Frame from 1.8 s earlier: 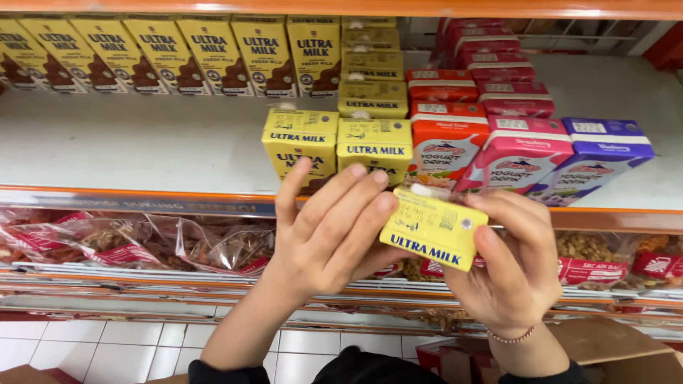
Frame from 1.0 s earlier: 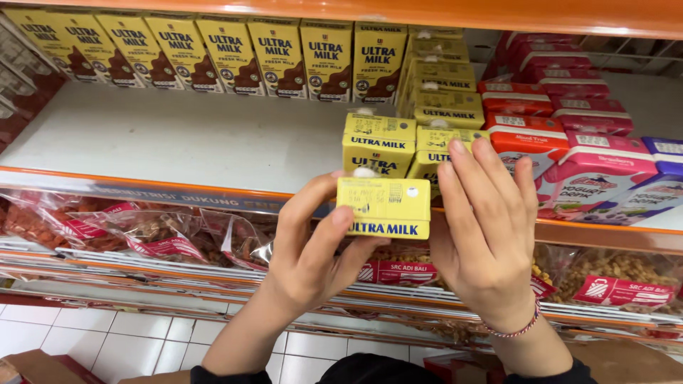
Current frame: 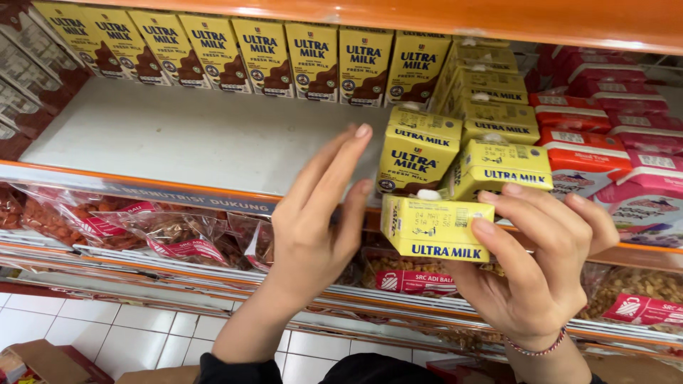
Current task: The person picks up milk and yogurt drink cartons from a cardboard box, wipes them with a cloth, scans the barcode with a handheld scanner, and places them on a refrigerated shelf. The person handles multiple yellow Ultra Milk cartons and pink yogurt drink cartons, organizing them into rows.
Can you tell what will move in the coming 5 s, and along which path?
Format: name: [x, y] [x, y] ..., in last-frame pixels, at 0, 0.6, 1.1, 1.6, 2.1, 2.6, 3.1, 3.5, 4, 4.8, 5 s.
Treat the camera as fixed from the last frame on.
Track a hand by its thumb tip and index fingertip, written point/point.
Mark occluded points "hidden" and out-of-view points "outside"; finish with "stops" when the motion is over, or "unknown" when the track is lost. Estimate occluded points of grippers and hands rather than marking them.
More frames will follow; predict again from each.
yellow Ultra Milk carton: [438, 228] [437, 186] [425, 168] [426, 171] [409, 165] hidden hidden hidden hidden hidden hidden
left hand: [359, 185]/[356, 141] [403, 212]/[394, 157] [393, 198]/[385, 144] [390, 198]/[394, 145] [482, 312]/[493, 294] outside outside outside outside outside outside
right hand: [438, 235]/[478, 222] [428, 215]/[477, 181] [435, 201]/[491, 163] [450, 196]/[492, 167] [522, 287]/[558, 278] outside outside outside outside outside outside

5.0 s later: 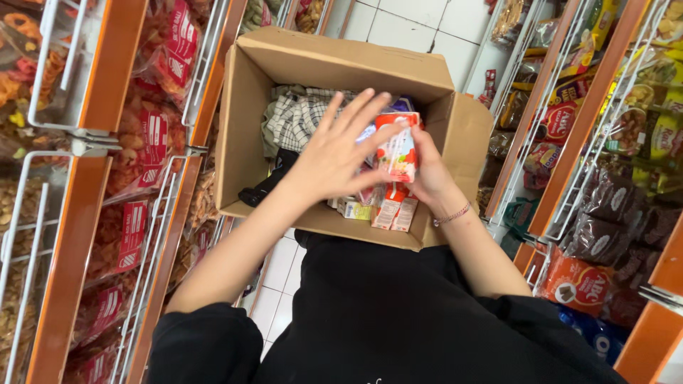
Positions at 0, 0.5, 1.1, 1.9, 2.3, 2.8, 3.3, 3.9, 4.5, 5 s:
orange yogurt drink carton: [396, 147] [403, 141] [402, 141] [390, 124] [382, 112] [332, 167] [355, 135] [372, 151] [378, 149] [427, 130]
checkered cloth: [299, 119] [322, 114] [328, 150] [328, 150] [328, 150] [328, 150] [328, 150] [328, 150] [347, 147] [359, 145]
olive green cloth: hidden hidden [289, 108] [380, 153] [358, 183] [304, 158] [326, 220] [313, 211] [309, 176] [285, 166]
left hand: [388, 176]/[397, 124] [315, 139]/[324, 109] [297, 120]/[295, 117] [376, 197]/[376, 135] [341, 216]/[347, 176] [333, 192]/[317, 148] [333, 259]/[341, 213] [306, 231]/[320, 181] [299, 173]/[320, 169] [354, 182]/[348, 126]
right hand: [416, 127]/[388, 123] [419, 122]/[391, 122] [420, 122]/[389, 126] [395, 145]/[376, 118] [418, 110]/[370, 104] [355, 152]/[342, 137] [398, 136]/[335, 126] [403, 143]/[368, 89] [337, 155]/[403, 128] [429, 146]/[435, 109]

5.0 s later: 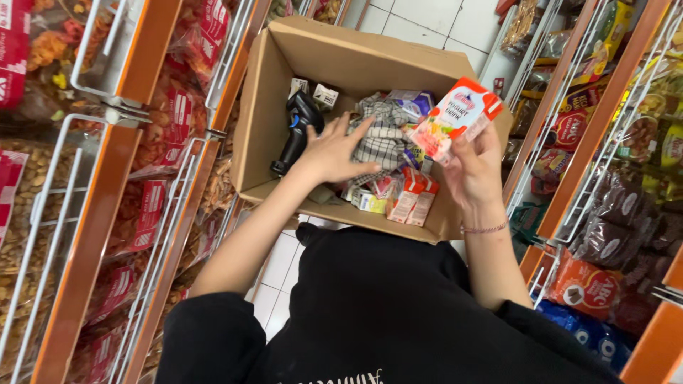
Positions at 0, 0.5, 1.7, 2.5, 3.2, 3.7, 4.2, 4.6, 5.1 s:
orange yogurt drink carton: [456, 119] [451, 138] hidden [409, 149] [457, 113] [435, 104] [412, 106] [396, 111] [412, 104]
checkered cloth: [379, 137] [422, 111] [405, 97] [375, 120] [413, 108] [368, 148] [356, 158] stops
black handheld barcode scanner: [298, 130] [298, 130] [298, 130] [298, 130] [298, 130] [298, 130] [293, 123] [309, 107] [305, 108]
left hand: [373, 173]/[369, 117] [394, 139]/[414, 90] [378, 181]/[400, 142] [387, 177]/[359, 108] [408, 176]/[400, 122] [376, 150]/[369, 122] [307, 119]/[293, 104] [310, 128]/[300, 123] [294, 133]/[307, 113]
right hand: [458, 135]/[463, 100] [476, 131]/[439, 119] [429, 141]/[410, 124] [434, 146]/[392, 128] [460, 120]/[440, 86] [423, 103]/[463, 72] [419, 96]/[426, 74] [409, 95]/[404, 79] [435, 85]/[417, 64]

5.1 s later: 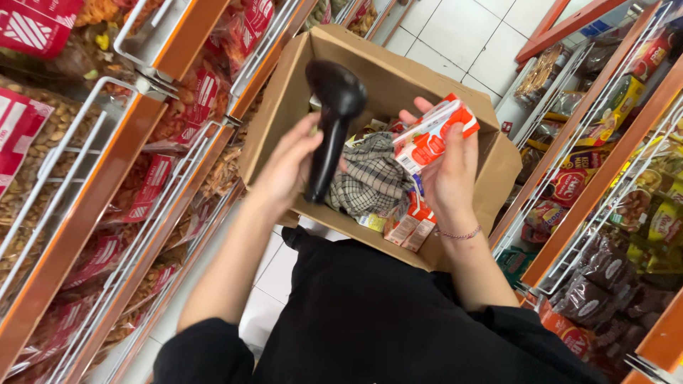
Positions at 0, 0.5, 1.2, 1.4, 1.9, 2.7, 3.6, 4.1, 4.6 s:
orange yogurt drink carton: [435, 134] [442, 128] [439, 128] [428, 131] [314, 168] outside hidden outside hidden
black handheld barcode scanner: [333, 117] [387, 217] [330, 139] [319, 142] [295, 155] stops
left hand: [317, 138]/[331, 121] [376, 255]/[367, 222] [327, 176]/[321, 129] [315, 159]/[314, 145] [310, 218]/[287, 164] outside unknown
right hand: [462, 122]/[447, 97] [469, 113]/[452, 98] [463, 113]/[453, 96] [449, 116]/[439, 100] [344, 170]/[333, 124] outside unknown

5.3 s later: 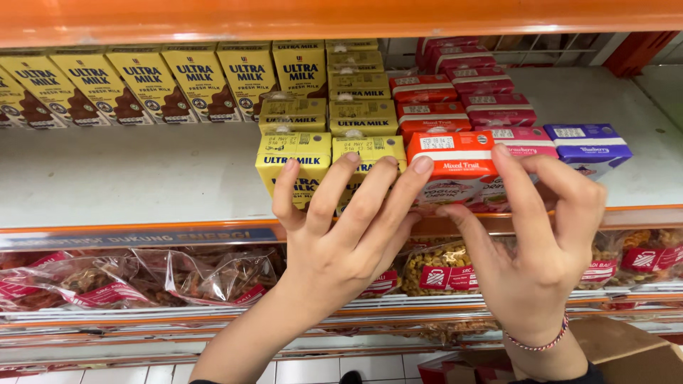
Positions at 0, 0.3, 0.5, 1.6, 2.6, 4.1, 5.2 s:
left hand: [399, 206]/[414, 169] [396, 202]/[409, 162] [392, 200]/[418, 168] outside outside/[585, 380] outside outside
right hand: [450, 202]/[500, 149] [442, 208]/[484, 150] [440, 207]/[480, 147] outside outside outside outside

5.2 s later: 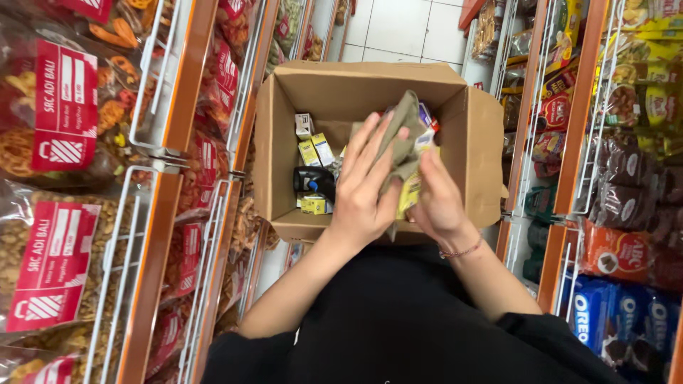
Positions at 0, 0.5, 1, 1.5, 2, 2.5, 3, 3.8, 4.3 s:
checkered cloth: [366, 165] [366, 165] [366, 165] [366, 165] [366, 165] [384, 156] [366, 146] [432, 145] [414, 154]
olive green cloth: [397, 149] [349, 158] [384, 213] [414, 137] [453, 169] [426, 190] [426, 190] hidden hidden
yellow Ultra Milk carton: [416, 171] [425, 161] [468, 159] [420, 184] [513, 154] [503, 143] [470, 154] hidden hidden
left hand: [391, 187]/[407, 145] [333, 188]/[343, 145] [366, 208]/[391, 194] [414, 173]/[418, 128] [446, 199]/[460, 170] [399, 187]/[400, 136] [367, 141]/[371, 122] [449, 202]/[464, 165] [434, 209]/[436, 165]
right hand: [430, 154]/[410, 125] [440, 151]/[410, 124] [501, 163]/[481, 137] [416, 189]/[417, 165] [516, 165]/[509, 122] [530, 151]/[497, 122] [456, 157]/[456, 136] [471, 135]/[435, 123] [441, 149]/[404, 141]

